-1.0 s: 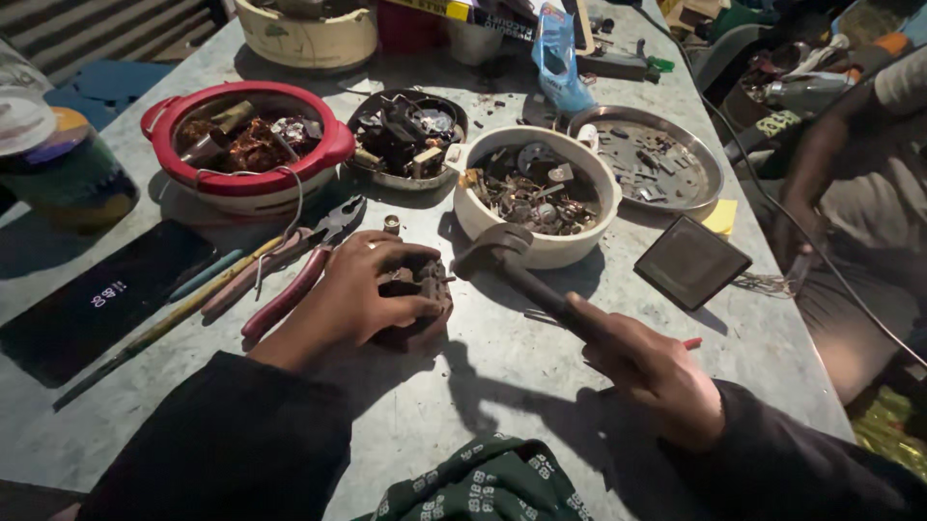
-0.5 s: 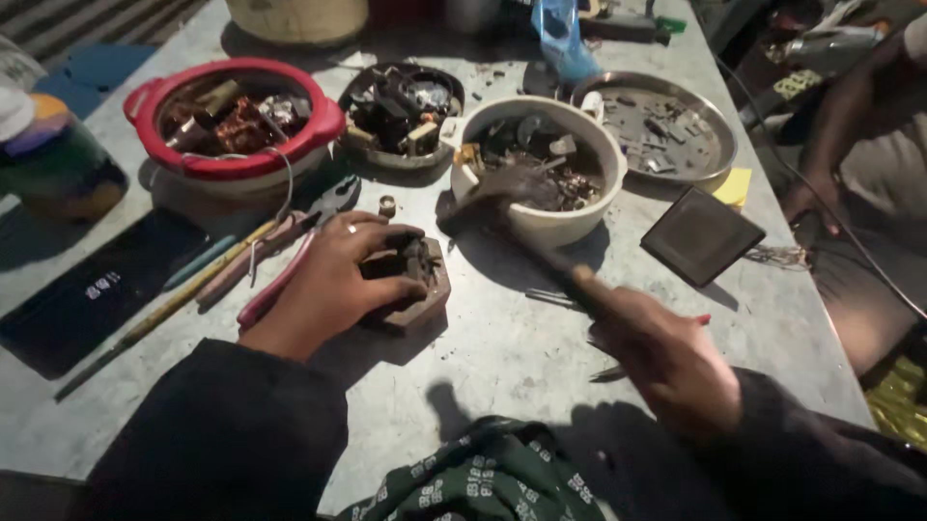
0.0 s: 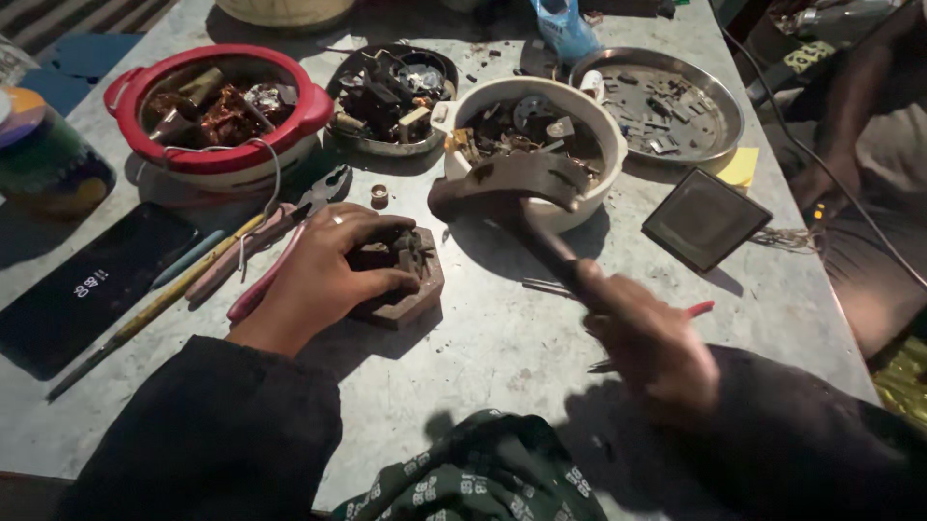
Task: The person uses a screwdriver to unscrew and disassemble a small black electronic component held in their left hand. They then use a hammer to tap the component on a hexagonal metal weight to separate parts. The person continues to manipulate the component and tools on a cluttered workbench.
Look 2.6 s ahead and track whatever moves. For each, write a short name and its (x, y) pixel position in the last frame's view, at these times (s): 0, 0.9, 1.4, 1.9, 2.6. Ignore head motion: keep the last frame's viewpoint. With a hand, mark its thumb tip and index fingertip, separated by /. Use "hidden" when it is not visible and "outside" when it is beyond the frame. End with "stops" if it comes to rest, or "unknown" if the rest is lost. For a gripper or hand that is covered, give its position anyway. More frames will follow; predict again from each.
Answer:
claw hammer: (547, 246) (530, 276) (535, 294) stops
small black electronic component: (397, 253) (398, 227) (570, 356) (567, 330) (558, 334)
left hand: (408, 285)/(403, 225) (392, 253)/(397, 194) (565, 319)/(576, 336) (589, 362)/(590, 291) (576, 368)/(584, 295)
right hand: (588, 330)/(563, 262) (609, 334)/(562, 275) (611, 384)/(609, 354) (610, 359)/(599, 353) (606, 361)/(592, 339)

